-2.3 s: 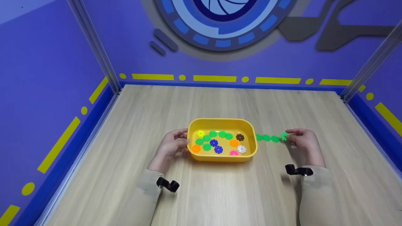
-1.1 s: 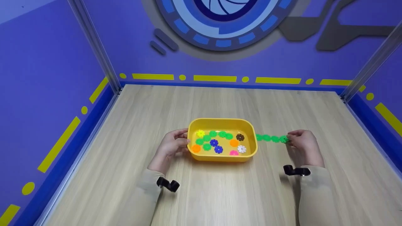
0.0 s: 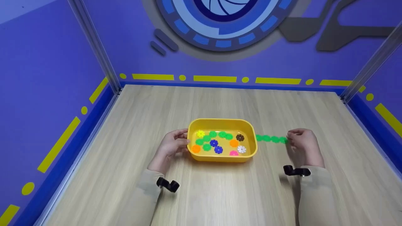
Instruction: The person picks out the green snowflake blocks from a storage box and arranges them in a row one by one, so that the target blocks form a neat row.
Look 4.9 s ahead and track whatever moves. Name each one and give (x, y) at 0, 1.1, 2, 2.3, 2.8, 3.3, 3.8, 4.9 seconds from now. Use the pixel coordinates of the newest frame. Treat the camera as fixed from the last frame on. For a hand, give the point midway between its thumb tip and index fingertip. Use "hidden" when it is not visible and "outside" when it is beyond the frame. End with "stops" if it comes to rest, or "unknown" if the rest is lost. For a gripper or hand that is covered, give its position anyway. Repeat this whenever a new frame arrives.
green snowflake block: (229, 136) (229, 136) (229, 136) (229, 136) (229, 136) (229, 137) (229, 140) (239, 138)
right hand: (290, 135) (278, 127) (246, 126) (236, 130) (230, 136) (230, 140) (231, 142) (242, 139)

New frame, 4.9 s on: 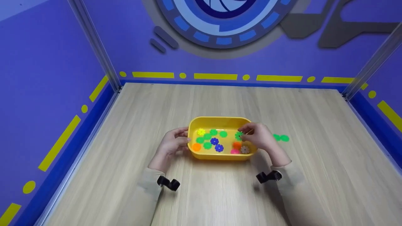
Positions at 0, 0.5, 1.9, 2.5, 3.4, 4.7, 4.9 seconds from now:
green snowflake block: (239, 136) (248, 133) (273, 128) (282, 128) (295, 133) (294, 138) (294, 138)
right hand: (242, 137) (252, 134) (277, 127) (286, 127) (299, 132) (299, 137) (300, 137)

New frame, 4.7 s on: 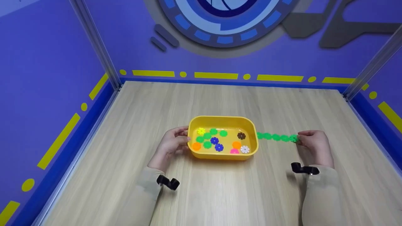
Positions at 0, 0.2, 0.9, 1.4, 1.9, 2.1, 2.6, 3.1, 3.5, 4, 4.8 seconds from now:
right hand: (300, 137) (301, 137) (299, 132) (292, 127) (283, 125) (279, 124) (264, 122) (246, 123) (233, 128) (225, 135) (229, 140)

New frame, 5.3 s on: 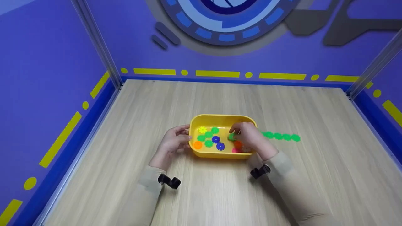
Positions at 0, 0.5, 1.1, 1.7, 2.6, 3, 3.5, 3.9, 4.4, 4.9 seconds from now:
green snowflake block: (232, 136) (238, 133) (247, 129) (258, 127) (276, 125) (285, 124) (294, 125) (301, 126) (306, 132) (305, 136)
right hand: (234, 137) (241, 134) (251, 130) (261, 127) (279, 123) (288, 122) (298, 124) (304, 126) (307, 132) (309, 136)

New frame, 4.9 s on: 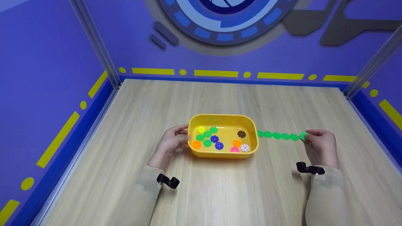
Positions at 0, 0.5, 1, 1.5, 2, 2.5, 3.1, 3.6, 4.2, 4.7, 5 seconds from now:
right hand: (307, 136) (309, 136) (310, 135) (310, 131) (298, 125) (285, 121) (267, 122) (248, 124) (226, 128) (217, 134) (216, 136)

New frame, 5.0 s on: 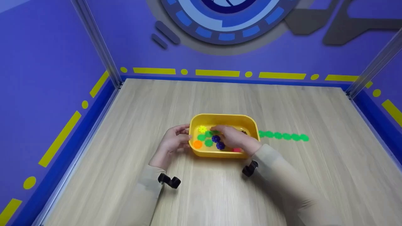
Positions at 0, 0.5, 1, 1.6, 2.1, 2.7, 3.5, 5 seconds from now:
green snowflake block: (214, 132) (224, 135) (227, 137) (233, 136) (238, 134) (248, 132) (262, 126) (300, 121)
right hand: (218, 136) (223, 138) (228, 140) (234, 138) (241, 136) (250, 132) (264, 125) (302, 122)

